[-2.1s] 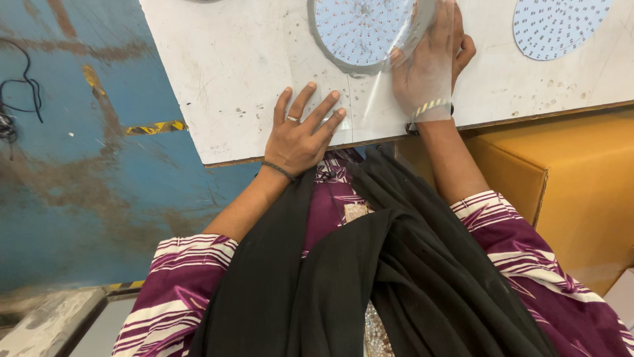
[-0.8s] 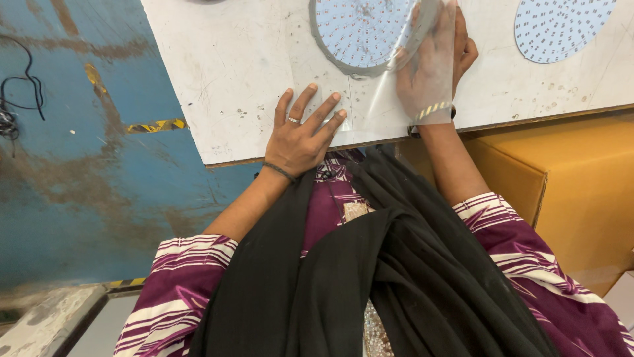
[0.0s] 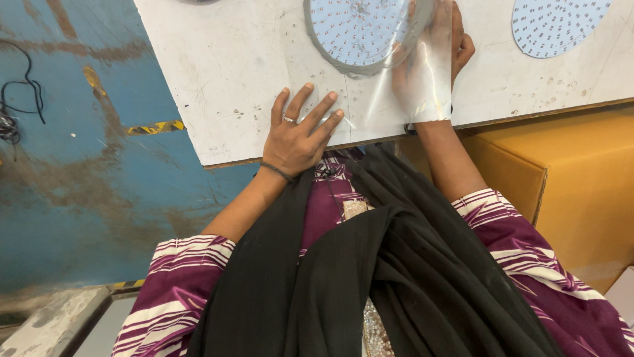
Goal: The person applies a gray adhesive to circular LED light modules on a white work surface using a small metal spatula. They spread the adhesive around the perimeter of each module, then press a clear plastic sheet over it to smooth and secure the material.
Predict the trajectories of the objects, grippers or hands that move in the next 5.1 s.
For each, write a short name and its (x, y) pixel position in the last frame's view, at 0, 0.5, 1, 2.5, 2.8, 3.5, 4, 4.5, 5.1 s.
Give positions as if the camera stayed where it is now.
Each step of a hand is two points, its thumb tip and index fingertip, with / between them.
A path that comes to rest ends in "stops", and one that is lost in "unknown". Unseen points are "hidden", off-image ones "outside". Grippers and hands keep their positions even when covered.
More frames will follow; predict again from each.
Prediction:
right hand: (403, 51)/(417, 19) (399, 45)/(434, 3) (404, 50)/(432, 8) (399, 55)/(417, 29) (390, 49)/(418, 26) (396, 51)/(419, 25) (393, 50)/(414, 31) (396, 52)/(416, 27) (393, 50)/(417, 25)

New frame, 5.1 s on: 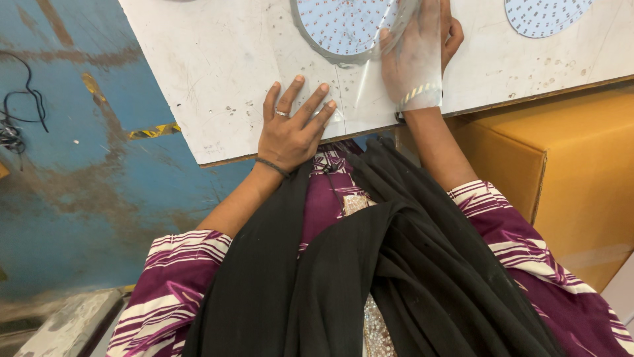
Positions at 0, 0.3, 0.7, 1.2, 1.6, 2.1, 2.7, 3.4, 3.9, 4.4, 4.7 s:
right hand: (386, 35)/(409, 8) (387, 38)/(409, 7) (388, 37)/(407, 9) (389, 36)/(410, 8) (389, 38)/(409, 6) (387, 36)/(408, 8) (386, 37)/(408, 3) (385, 36)/(412, 2) (386, 36)/(413, 6) (385, 34)/(417, 2) (386, 34)/outside

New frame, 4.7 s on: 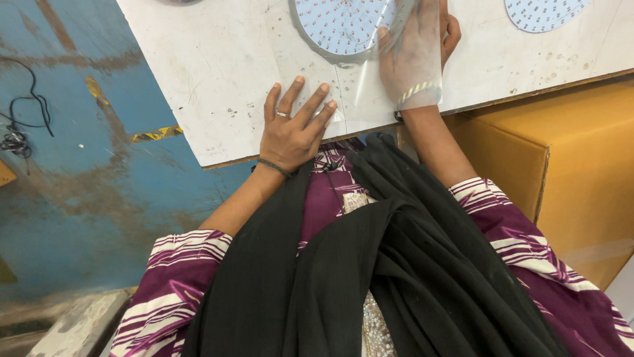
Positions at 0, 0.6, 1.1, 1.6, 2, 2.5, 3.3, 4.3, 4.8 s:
clear plastic stencil sheet: (351, 34) (351, 32) (347, 18) (346, 10) (347, 10) (347, 11) outside outside outside
right hand: (383, 35)/outside (391, 37)/outside (425, 48)/(432, 14) (398, 26)/(406, 4) (394, 22)/(403, 8) (395, 23)/(403, 6) outside outside outside

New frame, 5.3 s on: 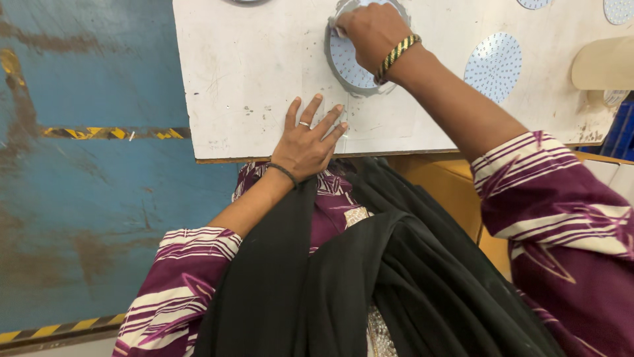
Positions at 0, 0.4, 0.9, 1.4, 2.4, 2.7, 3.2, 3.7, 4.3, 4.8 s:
clear plastic stencil sheet: (367, 52) (362, 54) (363, 50) (363, 53) (364, 47) (365, 47) (372, 60) (374, 68) (430, 20) (430, 20)
small flat metal spatula: (340, 24) (343, 80) (336, 45) (336, 32) (376, 16) (399, 31) (388, 80) (388, 107) (406, 157) (406, 157)
left hand: (332, 144)/(343, 126) (331, 144)/(341, 126) (328, 144)/(340, 127) (330, 141)/(341, 126) (326, 142)/(337, 126) (327, 142)/(339, 127) (329, 144)/(339, 129) (328, 141)/(339, 128) (343, 60)/(340, 19) outside
right hand: (360, 34)/(345, 31) (356, 73)/(342, 67) (354, 45)/(342, 29) (357, 37)/(340, 29) (381, 16)/(367, 7) (402, 36)/(388, 24) (387, 89)/(379, 72) (384, 105)/(373, 89) (415, 82)/(430, 44) outside

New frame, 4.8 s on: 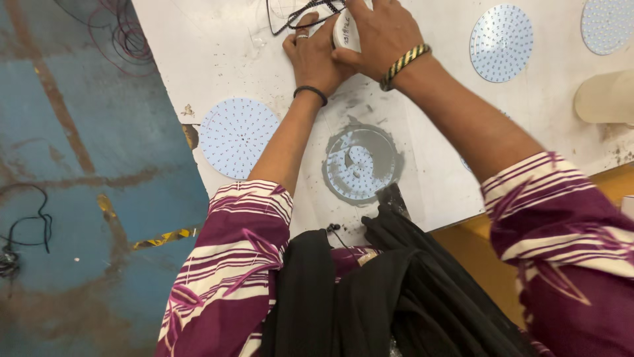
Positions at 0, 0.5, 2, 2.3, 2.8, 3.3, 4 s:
small flat metal spatula: (393, 202) (393, 202) (393, 202) (393, 202) (402, 163) (394, 149) (438, 146)
small white jar of gray adhesive: (343, 36) (348, 35) (371, 128) (380, 139) (367, 136) (352, 171) (360, 161)
round white jar lid: (348, 30) (353, 30) (386, 126) (454, 73) (454, 55) stops
left hand: (362, 62)/(343, 16) (365, 36)/outside (374, 153)/(366, 119) (370, 170)/(384, 131) (371, 159)/(369, 119) (356, 196)/(350, 157) (360, 171)/(358, 136)
right hand: (339, 55)/outside (325, 53)/outside (385, 139)/(381, 107) (444, 100)/(444, 58) (407, 170)/(417, 164) (385, 171)/(398, 148) (442, 155)/(437, 134)

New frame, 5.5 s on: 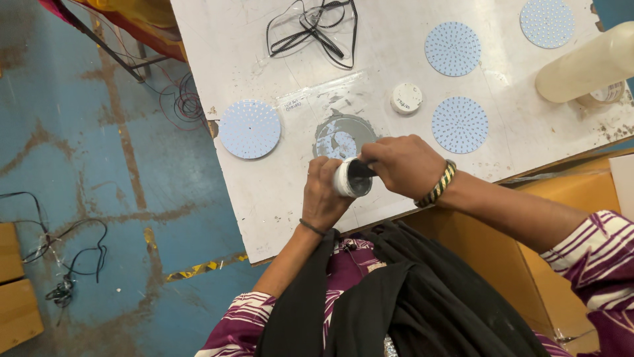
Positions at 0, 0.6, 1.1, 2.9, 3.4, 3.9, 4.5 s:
small flat metal spatula: (365, 169) (379, 169) (374, 163) (371, 114) (380, 109) (391, 103) (390, 141)
small white jar of gray adhesive: (351, 178) (351, 177) (341, 171) (354, 189) (355, 190) (345, 176) (357, 151)
left hand: (357, 187)/(339, 160) (349, 184)/(338, 161) (353, 181)/(330, 158) (357, 210)/(346, 175) (359, 211)/(346, 174) (356, 195)/(337, 167) (372, 171)/(350, 141)
right hand: (373, 164)/(367, 159) (376, 169)/(373, 160) (388, 161)/(388, 150) (405, 99)/(391, 104) unknown

